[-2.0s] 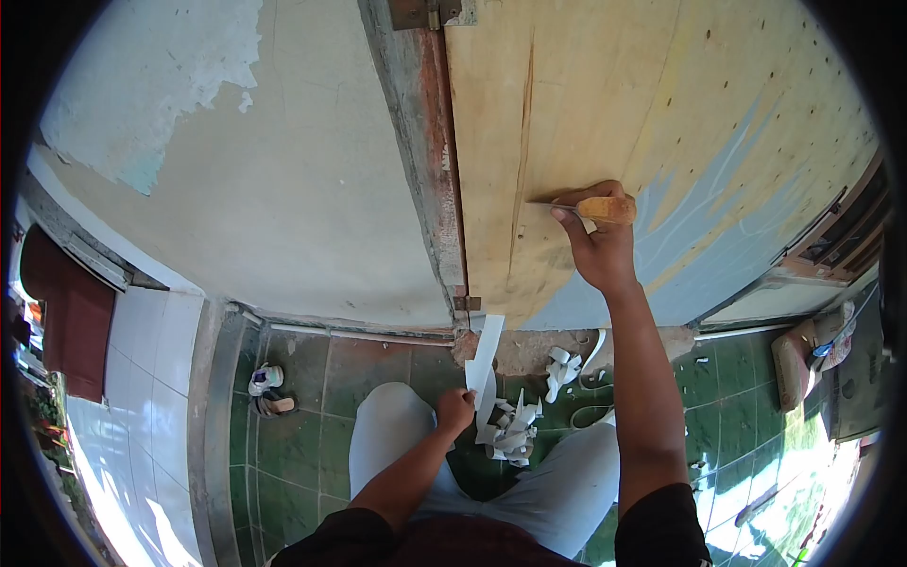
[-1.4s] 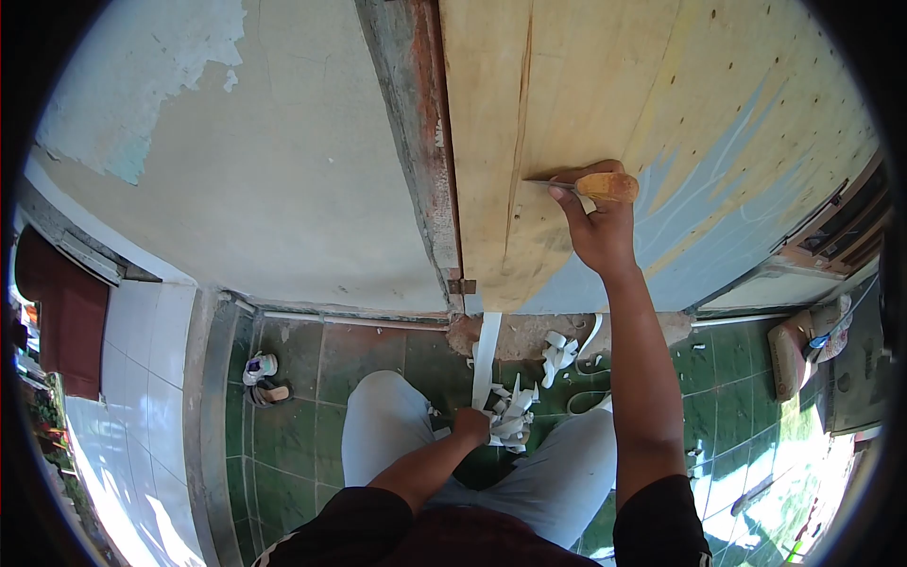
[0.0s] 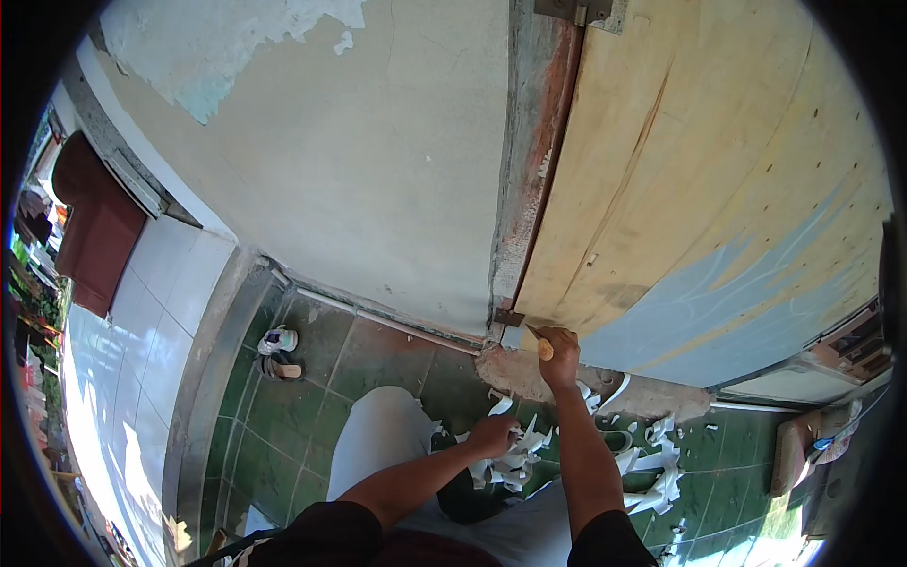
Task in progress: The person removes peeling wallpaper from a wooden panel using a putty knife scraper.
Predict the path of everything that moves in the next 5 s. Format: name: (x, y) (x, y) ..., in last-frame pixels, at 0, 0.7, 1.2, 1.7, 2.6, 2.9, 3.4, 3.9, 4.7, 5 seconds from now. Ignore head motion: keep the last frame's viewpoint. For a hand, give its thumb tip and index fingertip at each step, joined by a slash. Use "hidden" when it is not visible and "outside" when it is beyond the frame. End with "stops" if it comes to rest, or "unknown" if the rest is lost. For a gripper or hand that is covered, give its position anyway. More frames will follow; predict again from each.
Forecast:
putty knife with wooden handle: (541, 343) (555, 332) (548, 336) (553, 348) (566, 371) (571, 374) (569, 374) (566, 357) (543, 331) (543, 327)
small wallpaper scrap: hidden hidden hidden hidden hidden (518, 329) (512, 336) (509, 375) hidden hidden
left hand: (511, 436)/(516, 427) (506, 370)/(504, 365) (492, 382)/(489, 379) (520, 341)/(512, 341) (524, 323)/(518, 325) (525, 324)/(523, 324) (526, 331)/(512, 332) (516, 375)/(508, 366) (492, 387)/(491, 374) (493, 385)/(491, 372)
right hand: (544, 341)/(541, 331) (543, 332)/(542, 329) (540, 332)/(540, 329) (549, 358)/(555, 357) (570, 378)/(572, 372) (573, 380)/(575, 375) (572, 381)/(573, 377) (554, 363)/(557, 359) (534, 329)/(536, 327) (537, 331)/(541, 334)

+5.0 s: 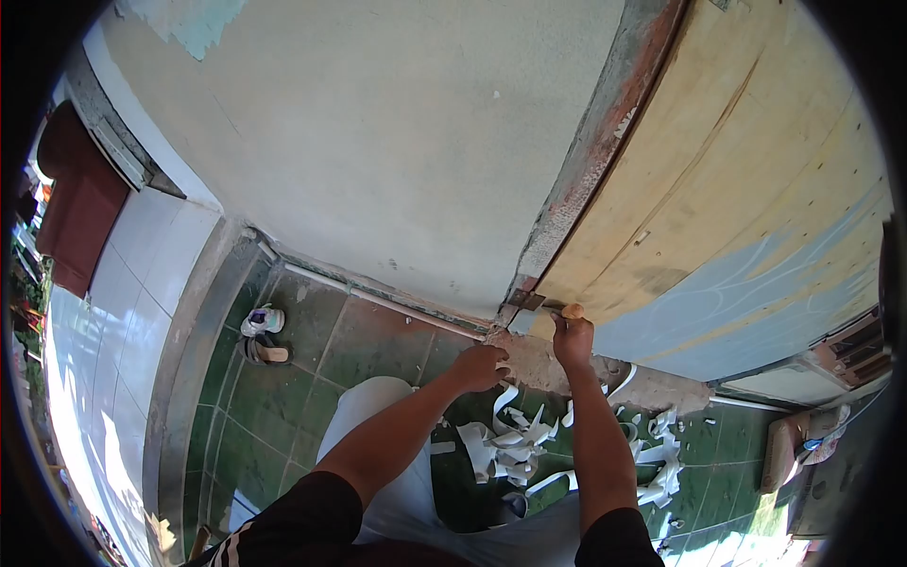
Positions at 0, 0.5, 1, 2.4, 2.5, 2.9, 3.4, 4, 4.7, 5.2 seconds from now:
putty knife with wooden handle: (563, 312) (549, 342) (616, 368) (611, 361) (609, 361) (603, 369) (600, 371) (617, 352) (608, 356) (624, 359)
thin curled wallpaper strip: hidden hidden (534, 314) (472, 403) hidden hidden hidden hidden hidden hidden
pale blue-white wallpaper strip: hidden hidden hidden (535, 321) (535, 321) (524, 321) (522, 326) (541, 355) (527, 320) (578, 447)
left hand: (507, 374)/(504, 359) (503, 365)/(499, 354) (546, 313)/(532, 317) (460, 414)/(454, 414) (481, 395)/(476, 388) (510, 339)/(506, 334) (510, 340)/(509, 343) (525, 389)/(522, 387) (533, 322)/(516, 318) (574, 452)/(564, 450)
right hand: (556, 316)/(561, 319) (543, 359)/(547, 355) (603, 373)/(607, 369) (606, 367)/(608, 361) (604, 366)/(606, 359) (602, 371)/(602, 365) (603, 375)/(600, 365) (612, 360)/(615, 356) (605, 363)/(608, 357) (616, 364)/(620, 361)

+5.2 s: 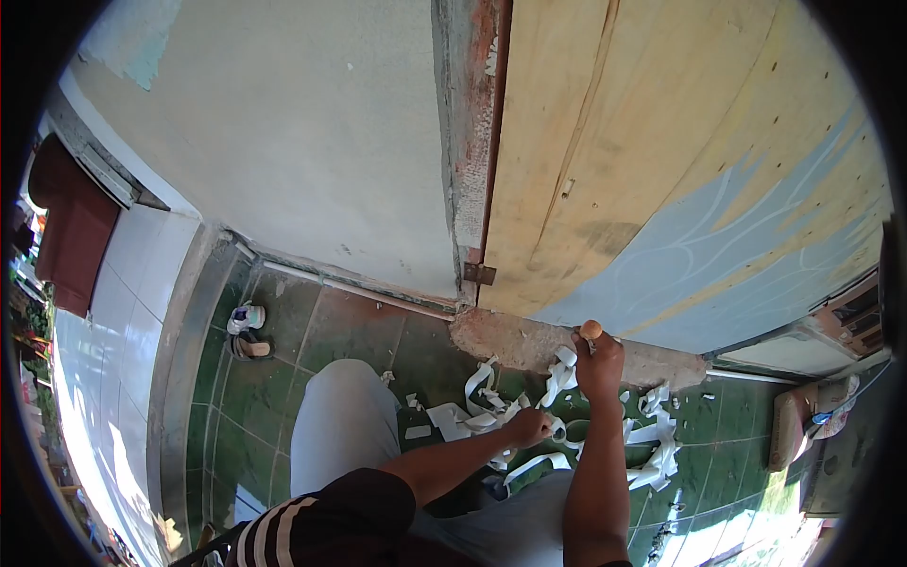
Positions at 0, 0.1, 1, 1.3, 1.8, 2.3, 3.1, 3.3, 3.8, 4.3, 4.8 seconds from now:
putty knife with wooden handle: (587, 330) (591, 329) (501, 322) (498, 321) (489, 326) (566, 338) (615, 359) (612, 359) (603, 356) stops
narrow white wallpaper scrap: hidden hidden hidden hidden hidden (487, 292) (502, 295) (499, 322) (500, 296) (507, 298) (497, 323)
left hand: (550, 434)/(539, 432) (549, 445)/(551, 425) (501, 458)/(506, 436) (493, 450)/(496, 433) (471, 448)/(471, 437) (488, 297)/(493, 294) (491, 280)/(492, 281) (489, 305)/(489, 308) (491, 284)/(496, 286) (496, 285)/(497, 284) (500, 311)/(498, 313)
right hand: (577, 337)/(582, 333) (577, 333)/(583, 333) (495, 294)/(500, 288) (493, 293)/(498, 287) (484, 318)/(488, 312) (553, 315)/(557, 307) (595, 337)/(599, 332) (591, 336)/(597, 332) (585, 335)/(589, 329) stops

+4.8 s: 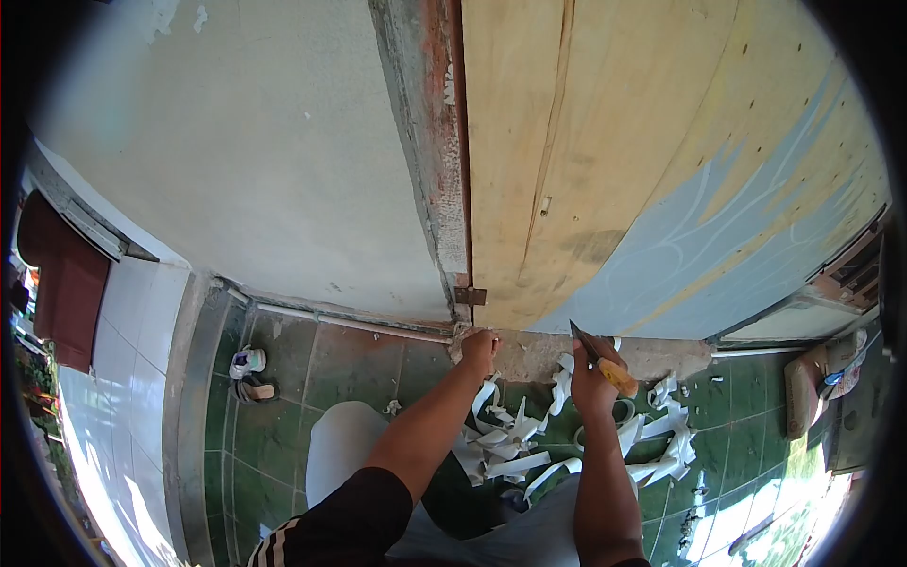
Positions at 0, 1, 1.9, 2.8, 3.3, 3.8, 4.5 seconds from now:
putty knife with wooden handle: (599, 361) (549, 356) (512, 338) (504, 349) (556, 411) (615, 354) (840, 179)
left hand: (496, 328)/(495, 330) (477, 374)/(472, 382) (479, 425)/(478, 424) (480, 352)/(476, 346) (493, 354)/(491, 356) (532, 461)/(531, 462) (509, 477)/(517, 474)
right hand: (580, 344)/(583, 336) (535, 350)/(535, 344) (508, 336)/(501, 324) (504, 348)/(499, 339) (546, 410)/(542, 405) (598, 354)/(602, 348) (811, 153)/(811, 145)

